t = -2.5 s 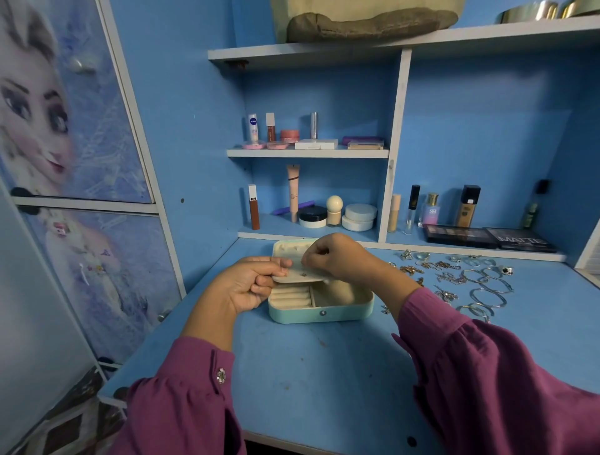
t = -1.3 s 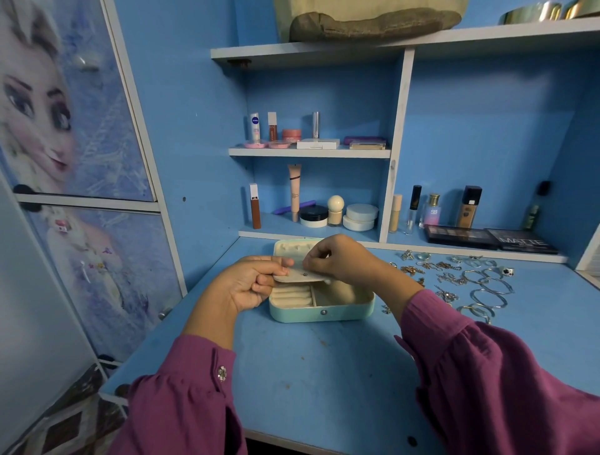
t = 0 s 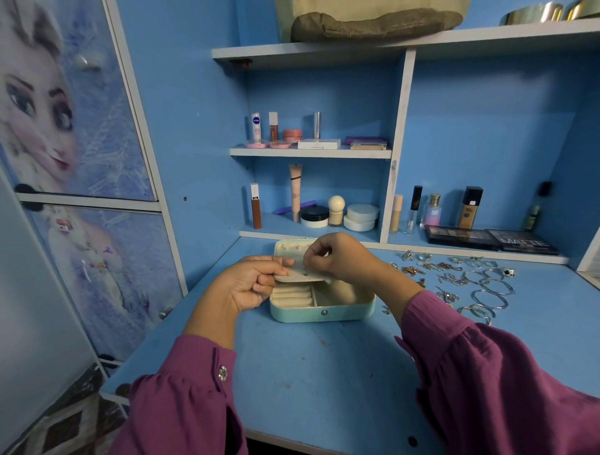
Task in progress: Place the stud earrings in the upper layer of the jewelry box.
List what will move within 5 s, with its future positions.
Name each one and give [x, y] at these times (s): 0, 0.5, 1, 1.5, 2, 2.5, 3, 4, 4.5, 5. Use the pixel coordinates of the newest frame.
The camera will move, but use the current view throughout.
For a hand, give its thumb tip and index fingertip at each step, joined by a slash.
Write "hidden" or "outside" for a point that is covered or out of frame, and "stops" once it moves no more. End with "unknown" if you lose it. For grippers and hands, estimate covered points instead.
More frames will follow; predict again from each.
mint green jewelry box with hinged earring panel: [322, 293] [322, 293] [322, 292] [322, 292] [321, 292] [320, 278] [319, 279] [318, 283] [319, 285] [319, 288]
left hand: [286, 276]/[293, 266] [286, 276]/[293, 266] [286, 277]/[292, 265] [286, 278]/[292, 267] [285, 276]/[292, 266] [268, 224]/[285, 234] [278, 238]/[277, 232] [300, 241]/[296, 231] [299, 240]/[298, 231] [298, 242]/[294, 233]
right hand: [305, 259]/[305, 264] [304, 263]/[304, 268] [308, 258]/[306, 266] [307, 258]/[308, 265] [323, 254]/[312, 255] [359, 271]/[361, 259] [365, 281]/[360, 271] [363, 288]/[358, 280] [364, 291]/[360, 281] [368, 288]/[363, 282]

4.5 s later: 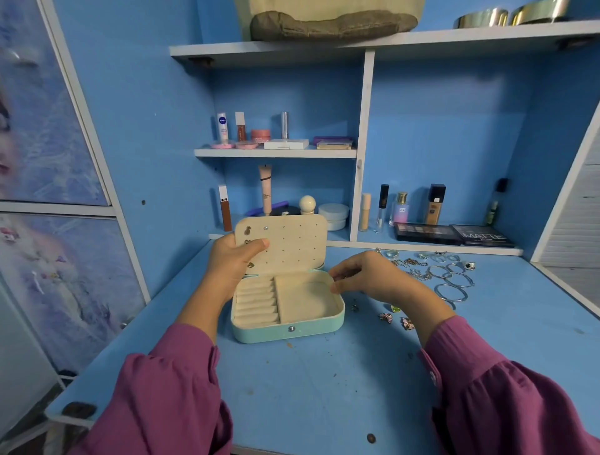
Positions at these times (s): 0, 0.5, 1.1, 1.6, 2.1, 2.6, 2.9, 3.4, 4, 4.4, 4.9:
small silver stud earring: hidden hidden hidden hidden [366, 283] [292, 265] [269, 262] [263, 256] [263, 258] [266, 258] hidden
left hand: [266, 242]/[264, 232] [264, 243]/[260, 235] [253, 242]/[250, 233] [251, 245]/[247, 240] [248, 245]/[248, 241] [244, 245]/[248, 240] [252, 258]/[247, 243] [252, 257]/[247, 242] [240, 233]/[246, 239] [243, 235]/[246, 245] [228, 241]/[246, 246]
right hand: [330, 290]/[327, 280] [335, 287]/[330, 281] [354, 263]/[350, 262] [375, 282]/[374, 281] [370, 279]/[372, 283] [297, 264]/[292, 267] [276, 262]/[268, 264] [269, 254]/[261, 255] [268, 248]/[269, 249] [274, 250]/[273, 254] [348, 253]/[351, 256]

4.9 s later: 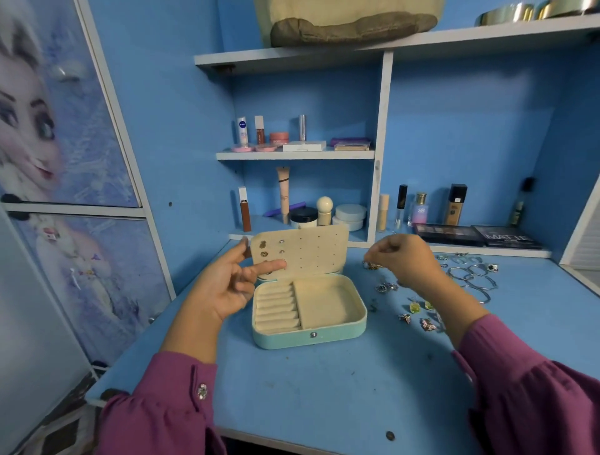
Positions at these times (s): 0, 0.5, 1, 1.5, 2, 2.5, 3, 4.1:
left hand: [249, 241]/[266, 246] [261, 268]/[274, 265] [264, 278]/[270, 268] [264, 280]/[270, 269] [267, 284]/[272, 271] stops
right hand: [366, 253]/[369, 256] [369, 294]/[371, 296] [376, 299]/[377, 298] [374, 276]/[376, 282] [296, 264]/[300, 271] [289, 267]/[289, 274] [289, 266]/[288, 272] [295, 265]/[289, 271]

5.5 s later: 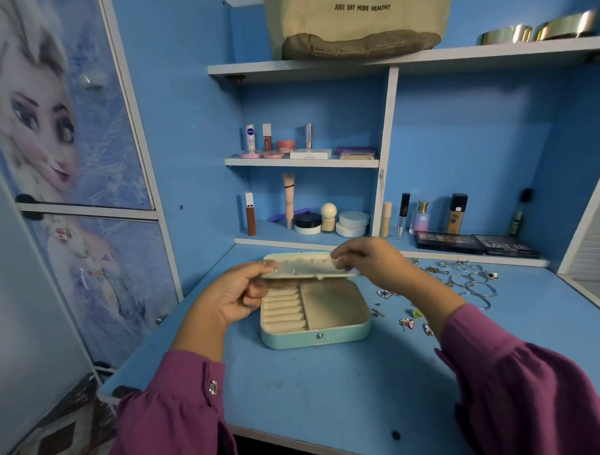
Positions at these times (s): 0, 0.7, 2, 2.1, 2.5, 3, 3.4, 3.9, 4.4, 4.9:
small silver stud earring: hidden hidden [350, 277] [331, 276] [289, 271] [289, 271] [290, 271] hidden hidden hidden
left hand: [274, 270]/[279, 267] [273, 262]/[271, 264] [268, 264]/[272, 257] [268, 264]/[270, 257] [269, 265]/[269, 261] [267, 262]/[267, 262] [272, 270]/[273, 269] [258, 266]/[279, 269] [277, 271]/[284, 273] [274, 278]/[279, 266]
right hand: [346, 254]/[331, 257] [350, 272]/[346, 251] [358, 277]/[349, 277] [337, 274]/[330, 274] [293, 264]/[291, 269] [295, 262]/[294, 266] [296, 263]/[296, 268] [343, 266]/[350, 256] [352, 273]/[351, 269] [373, 292]/[368, 287]

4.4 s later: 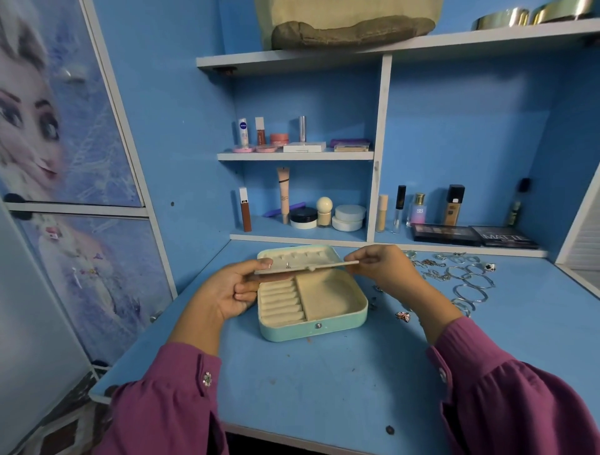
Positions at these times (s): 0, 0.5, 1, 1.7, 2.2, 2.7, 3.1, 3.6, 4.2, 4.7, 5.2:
left hand: [271, 267]/[278, 268] [269, 274]/[274, 262] [269, 274]/[274, 262] [269, 276]/[273, 262] [269, 277]/[273, 262] [270, 277]/[274, 262] [271, 277]/[274, 262] [270, 277]/[274, 261] [270, 277]/[271, 262] [270, 276]/[270, 262] [258, 262]/[271, 257]
right hand: [347, 267]/[346, 263] [368, 285]/[363, 281] [376, 308]/[376, 306] [299, 257]/[296, 267] [293, 261]/[289, 265] [291, 265]/[289, 267] [295, 262]/[289, 265] [293, 264]/[291, 266] [294, 261]/[290, 265] [293, 262]/[290, 267] [352, 271]/[348, 268]

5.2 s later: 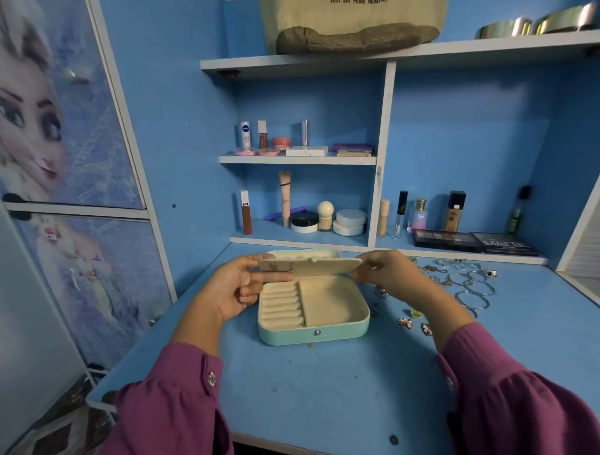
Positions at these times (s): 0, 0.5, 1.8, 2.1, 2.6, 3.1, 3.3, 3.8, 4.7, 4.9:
mint green jewelry box with hinged earring panel: [312, 296] [310, 288] stops
pink butterfly stud earring: [427, 329] [427, 329] [427, 329] [427, 329] [427, 329] [427, 329] [427, 329] [427, 329] [418, 323] [408, 312]
left hand: [259, 266]/[272, 261] [274, 266]/[271, 265] [273, 269]/[275, 267] [270, 268]/[274, 271] [278, 262]/[276, 256] [276, 262]/[274, 257] [269, 263]/[274, 258] stops
right hand: [353, 276]/[350, 273] [348, 254]/[345, 254] [349, 268]/[343, 275] [353, 265]/[347, 250] [354, 265]/[342, 252] [354, 267]/[339, 256] [361, 269]/[352, 263] [426, 325]/[420, 316] [419, 312]/[428, 317] [410, 303]/[416, 306]

